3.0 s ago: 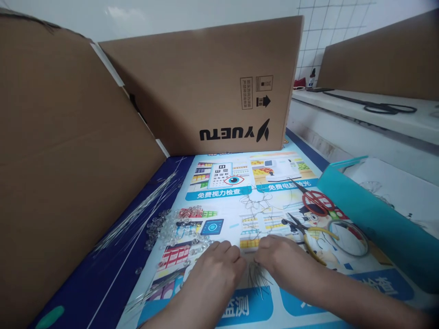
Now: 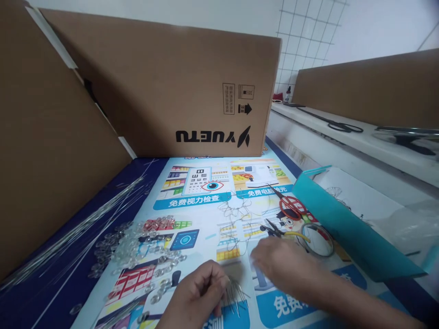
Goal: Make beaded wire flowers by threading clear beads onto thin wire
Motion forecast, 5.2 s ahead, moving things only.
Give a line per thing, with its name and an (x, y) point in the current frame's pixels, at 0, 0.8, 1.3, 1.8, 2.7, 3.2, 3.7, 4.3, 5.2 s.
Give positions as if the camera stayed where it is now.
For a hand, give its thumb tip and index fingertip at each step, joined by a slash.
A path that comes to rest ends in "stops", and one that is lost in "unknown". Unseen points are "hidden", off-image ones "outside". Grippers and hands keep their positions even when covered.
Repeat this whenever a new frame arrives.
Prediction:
yellow-handled needle-nose pliers: (283, 236) (288, 237) (277, 254) (280, 278) (282, 255) (290, 260) (259, 268) (258, 273) (258, 277)
thin bent silver wire: (226, 292) (226, 285) hidden hidden (224, 284) (225, 283) (212, 277) (223, 277) (225, 279)
left hand: (230, 274)/(222, 290) (227, 266)/(228, 271) unknown
right hand: (264, 262)/(260, 264) (302, 233)/(292, 235) (282, 258)/(275, 258) (288, 290)/(277, 273) (289, 263)/(282, 246) (285, 270)/(278, 259) (258, 269)/(252, 254) (258, 272)/(252, 258) (261, 272)/(253, 263)

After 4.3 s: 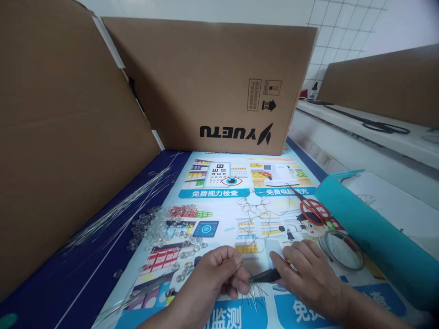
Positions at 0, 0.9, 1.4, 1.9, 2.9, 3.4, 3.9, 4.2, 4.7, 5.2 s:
yellow-handled needle-nose pliers: (279, 273) (279, 278) (278, 281) (278, 284) (278, 283) (278, 281) (274, 288) (269, 290) stops
thin bent silver wire: (244, 271) (246, 272) (246, 275) (251, 279) (253, 279) (247, 278) (238, 277) (242, 276) stops
left hand: (245, 253)/(242, 268) (247, 254)/(243, 271) (247, 257)/(244, 271) (246, 272)/(247, 287) (250, 271)/(254, 287) (242, 264)/(246, 282) (243, 256)/(240, 274) (245, 259)/(242, 277) (245, 261)/(244, 280) (245, 263)/(244, 281)
right hand: (278, 272)/(272, 258) (281, 273)/(273, 262) (275, 280)/(274, 270) (274, 295)/(281, 286) (276, 293)/(279, 284) (276, 291)/(277, 283) (276, 283)/(269, 270) (281, 287)/(265, 271) stops

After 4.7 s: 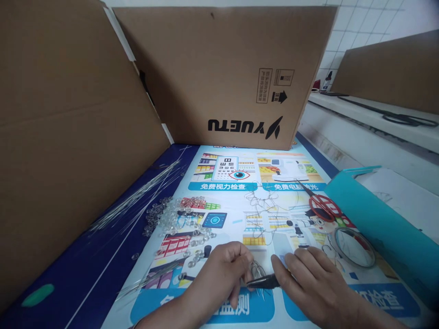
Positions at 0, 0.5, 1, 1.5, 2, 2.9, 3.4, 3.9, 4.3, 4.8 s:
yellow-handled needle-nose pliers: (277, 281) (277, 282) (276, 283) (277, 283) (278, 283) (283, 274) (291, 266) stops
thin bent silver wire: (252, 268) (253, 268) (253, 269) (253, 268) (255, 269) (246, 256) hidden hidden hidden hidden
left hand: (253, 252)/(252, 270) (253, 254)/(252, 271) (255, 254)/(252, 273) (254, 254)/(252, 272) (251, 259)/(252, 273) (243, 248)/(244, 256) (243, 259)/(246, 264) (252, 269)/(254, 277) (250, 266)/(255, 276) (249, 267)/(252, 273)
right hand: (288, 279)/(272, 263) (289, 280)/(273, 264) (289, 281)/(272, 265) (287, 278)/(275, 268) (272, 287)/(281, 281) (276, 279)/(281, 271) (287, 272)/(293, 267) stops

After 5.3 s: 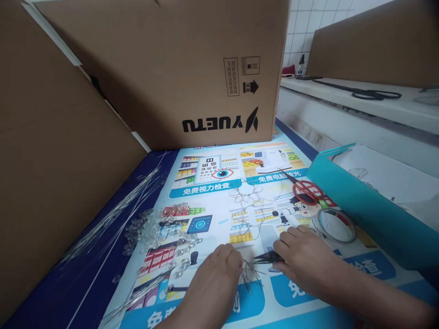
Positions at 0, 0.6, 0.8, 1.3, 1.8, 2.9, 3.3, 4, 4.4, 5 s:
yellow-handled needle-nose pliers: (279, 257) (274, 254) (272, 261) (271, 261) (270, 263) (269, 269) (269, 270) (269, 269) (270, 270) (272, 260)
thin bent silver wire: (244, 267) (239, 254) (237, 256) (233, 259) (237, 259) (243, 264) (243, 265) (243, 267) (247, 270) (237, 262)
left hand: (233, 264)/(240, 272) (237, 248)/(243, 249) (236, 243)/(240, 243) (234, 240)/(237, 240) (236, 243)/(239, 243) (246, 257)/(239, 254) (246, 256)/(240, 254) (244, 263)/(240, 265) (241, 270)/(243, 275) (235, 250)/(240, 262)
right hand: (277, 264)/(280, 257) (272, 256)/(271, 246) (275, 258)/(268, 247) (281, 256)/(269, 248) (279, 256)/(268, 250) (277, 261)/(265, 254) (277, 262)/(266, 254) (269, 269)/(274, 267) (266, 277)/(274, 269) (268, 266)/(272, 257)

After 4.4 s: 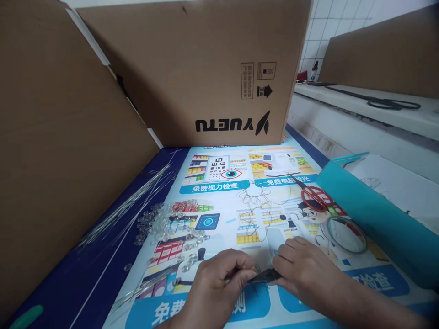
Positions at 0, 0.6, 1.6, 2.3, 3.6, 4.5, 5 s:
yellow-handled needle-nose pliers: (276, 273) (279, 264) (270, 282) (270, 283) (272, 282) (271, 282) (279, 264)
thin bent silver wire: (255, 271) (245, 262) (246, 269) (248, 269) (251, 269) (247, 270) (238, 262)
left hand: (249, 270)/(251, 275) (243, 250)/(247, 262) (251, 251)/(249, 266) (251, 254)/(250, 270) (247, 258)/(252, 264) (246, 251)/(250, 266) (232, 254)/(238, 262)
right hand: (272, 281)/(281, 274) (275, 270)/(279, 260) (281, 275)/(266, 264) (279, 275)/(269, 266) (270, 292)/(278, 283) (272, 287)/(277, 275) (278, 268)/(279, 259)

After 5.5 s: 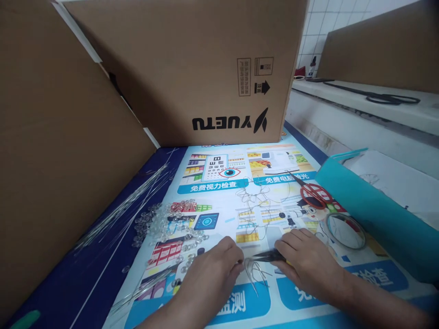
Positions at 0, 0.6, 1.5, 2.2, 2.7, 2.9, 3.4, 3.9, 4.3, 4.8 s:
yellow-handled needle-nose pliers: (279, 255) (278, 254) (280, 255) (287, 272) (285, 274) (286, 273) (286, 260) (281, 259) (281, 266) (279, 269)
thin bent silver wire: hidden hidden hidden hidden hidden (250, 268) (245, 257) (234, 265) (242, 261) (245, 261)
left hand: (238, 261)/(241, 266) (243, 254)/(247, 261) (243, 258)/(243, 265) (239, 261)/(243, 265) (244, 264)/(246, 269) (245, 265)/(246, 272) (248, 253)/(243, 250) (244, 240)/(236, 247) (245, 242)/(235, 246) (248, 244)/(236, 248)
right hand: (276, 259)/(278, 253) (277, 258)/(279, 252) (278, 260)/(278, 253) (288, 277)/(290, 273) (285, 279)/(289, 275) (286, 280)/(289, 275) (283, 265)/(288, 265) (282, 259)/(278, 250) (289, 259)/(277, 251) (289, 261)/(275, 253)

